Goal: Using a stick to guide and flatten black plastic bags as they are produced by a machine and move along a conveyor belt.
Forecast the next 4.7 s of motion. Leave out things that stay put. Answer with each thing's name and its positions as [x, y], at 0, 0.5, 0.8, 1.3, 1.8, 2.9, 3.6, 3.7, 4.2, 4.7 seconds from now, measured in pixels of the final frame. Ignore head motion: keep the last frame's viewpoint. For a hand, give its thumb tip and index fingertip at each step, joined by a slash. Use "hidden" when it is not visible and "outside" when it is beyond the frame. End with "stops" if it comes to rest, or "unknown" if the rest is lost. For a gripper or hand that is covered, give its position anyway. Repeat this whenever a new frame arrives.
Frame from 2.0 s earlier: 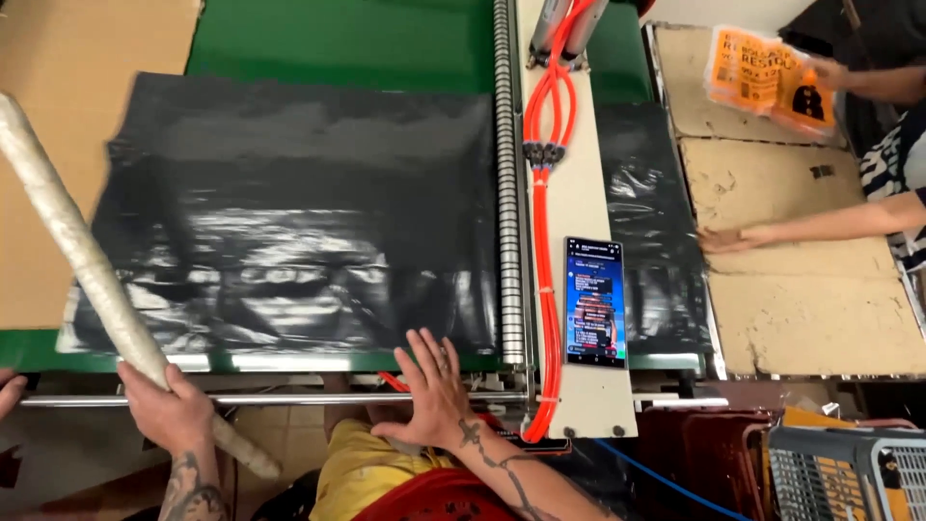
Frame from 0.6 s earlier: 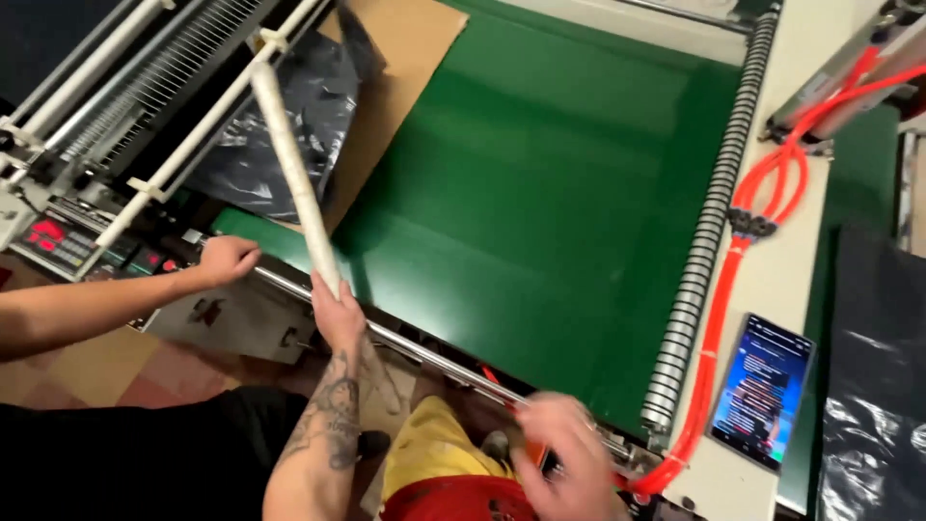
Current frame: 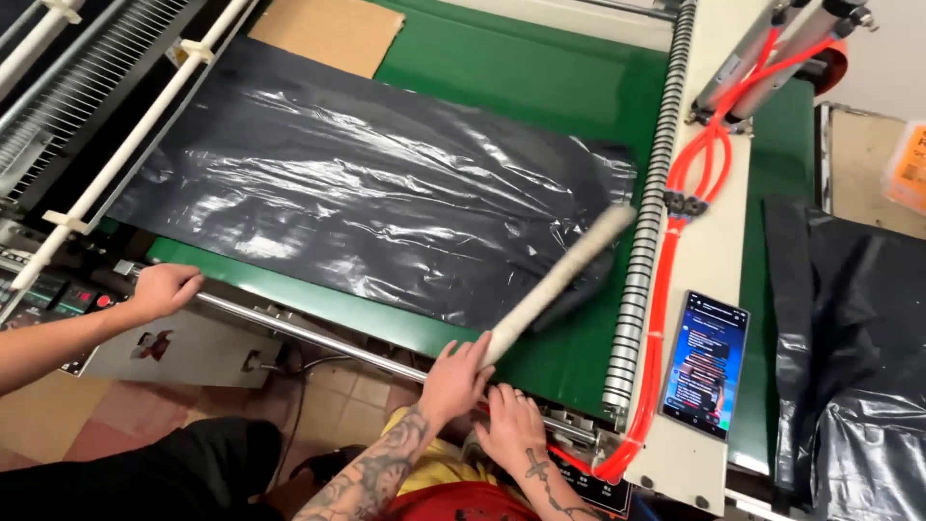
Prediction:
long white wrapped stick: [518, 318] [401, 269] [308, 262] [299, 269] [239, 259] [387, 277] [224, 266] [245, 271] [505, 321] [345, 260]
black plastic bag: [376, 195] [397, 227] [397, 227] [397, 227] [397, 227] hidden hidden hidden hidden hidden
black plastic bag: hidden hidden hidden hidden [131, 147] [326, 225] [326, 225] [326, 225] hidden hidden
black plastic bag: hidden hidden hidden hidden hidden hidden [226, 147] [254, 162] [377, 198] [420, 215]
left hand: [488, 366]/[486, 331] [386, 336]/[371, 306] [316, 310]/[293, 288] [311, 304]/[287, 288] [268, 293]/[237, 285] [375, 327]/[366, 305] [253, 286]/[219, 280] [267, 287]/[236, 276] [478, 372]/[475, 336] [342, 319]/[323, 294]
right hand: [475, 422]/[489, 394] [449, 400]/[474, 354] [441, 400]/[469, 354] [445, 400]/[469, 354] [448, 399]/[469, 353] [450, 400]/[476, 356] [448, 402]/[470, 363] [446, 402]/[469, 361] [464, 383]/[470, 357] [446, 399]/[474, 356]

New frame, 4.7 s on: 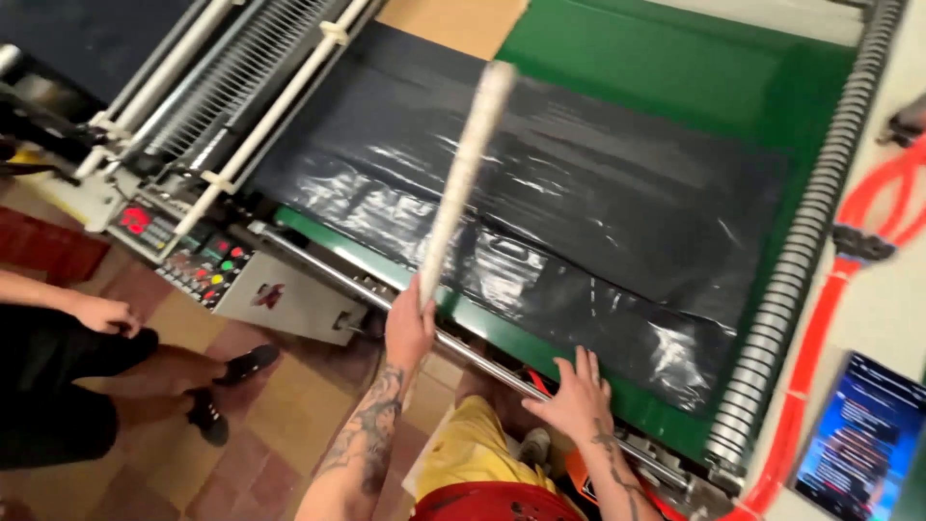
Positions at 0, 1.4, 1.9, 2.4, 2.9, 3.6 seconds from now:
long white wrapped stick: [441, 246] [584, 333] [405, 219] [347, 231] [588, 349] [374, 226]
black plastic bag: hidden [527, 187] [581, 201] [581, 201] hidden hidden
black plastic bag: hidden hidden hidden [416, 130] [507, 192] [513, 218]
left hand: [431, 302]/[417, 276] [532, 374]/[541, 339] [412, 292]/[391, 270] [365, 261]/[337, 252] [544, 380]/[553, 344] [381, 274]/[361, 254]

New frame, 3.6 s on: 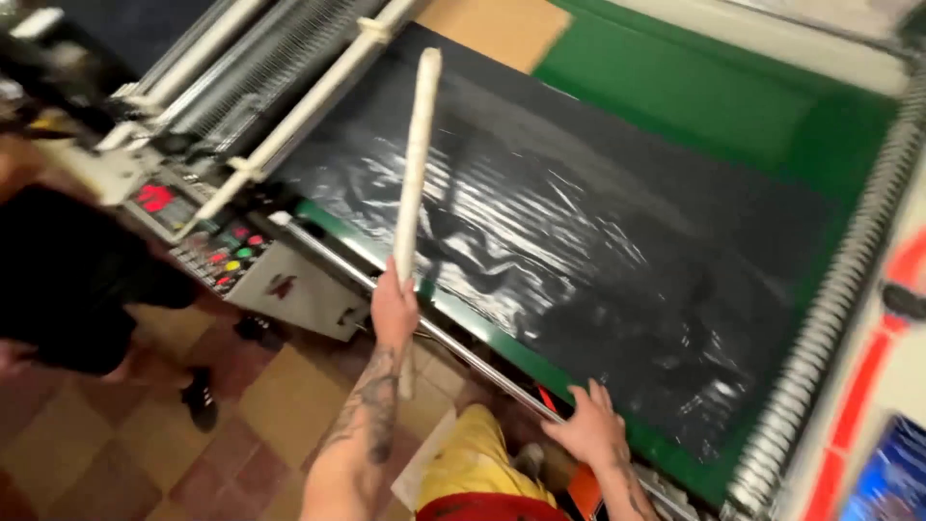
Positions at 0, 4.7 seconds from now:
long white wrapped stick: [407, 232] [531, 310]
left hand: [409, 281]/[390, 259] [504, 356]/[506, 328]

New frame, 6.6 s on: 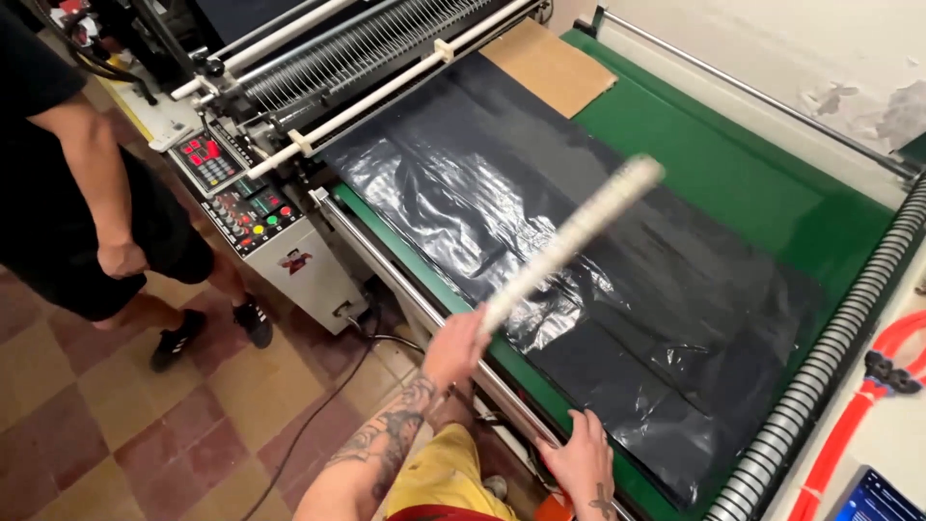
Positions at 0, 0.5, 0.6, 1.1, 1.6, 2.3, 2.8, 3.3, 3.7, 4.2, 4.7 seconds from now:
long white wrapped stick: [509, 297] [401, 231] [393, 231] [537, 348] [596, 385] [400, 234] [402, 235] [408, 235] [420, 261] [371, 308] [381, 302]
black plastic bag: hidden hidden [397, 104] [516, 183] [552, 234] outside stops
left hand: [489, 334]/[487, 307] [414, 263]/[390, 248] [410, 261]/[385, 247] [523, 374]/[527, 340] [554, 408]/[567, 380] [416, 269]/[392, 254] [412, 268]/[392, 250] [415, 269]/[398, 255] [422, 268]/[408, 257] [377, 307]/[378, 310] [402, 267]/[392, 267]
right hand: [538, 438]/[571, 412] [529, 430]/[566, 418] [529, 429]/[565, 419] [532, 434]/[563, 416] [536, 438]/[568, 416] [531, 436]/[561, 421] [580, 434]/[567, 389] outside outside outside outside

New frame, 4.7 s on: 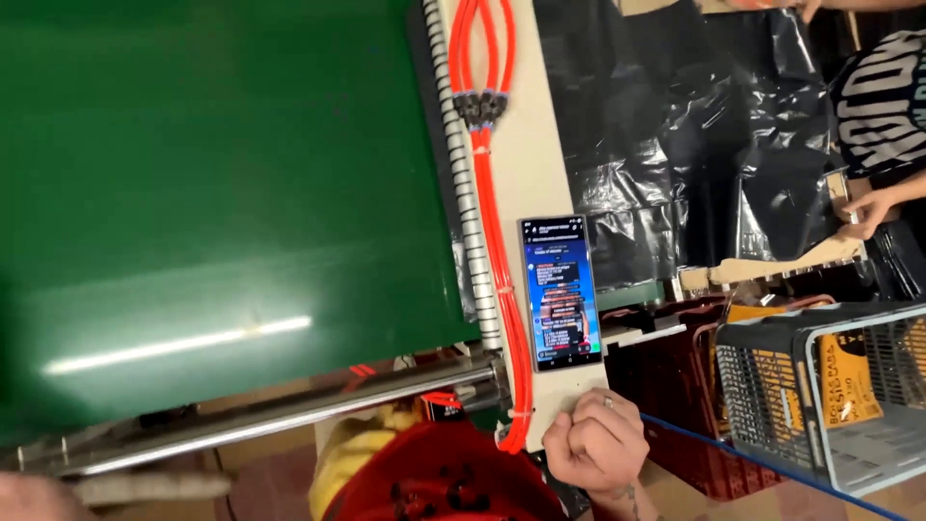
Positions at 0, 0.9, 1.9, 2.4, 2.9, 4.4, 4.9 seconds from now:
long white wrapped stick: [58, 489] [380, 331] hidden hidden [115, 386] hidden [352, 330]
black plastic bag: hidden [145, 270] [223, 211] [223, 211] [223, 211] hidden hidden
black plastic bag: hidden hidden hidden hidden [75, 232] [245, 285] hidden
left hand: [21, 436]/[6, 453] [385, 386]/[357, 342] unknown
right hand: [564, 414]/[587, 459] [556, 405]/[578, 451] [540, 402]/[562, 454] [544, 409]/[563, 459] [544, 412]/[563, 458] [544, 419]/[559, 472] [529, 411]/[543, 462]

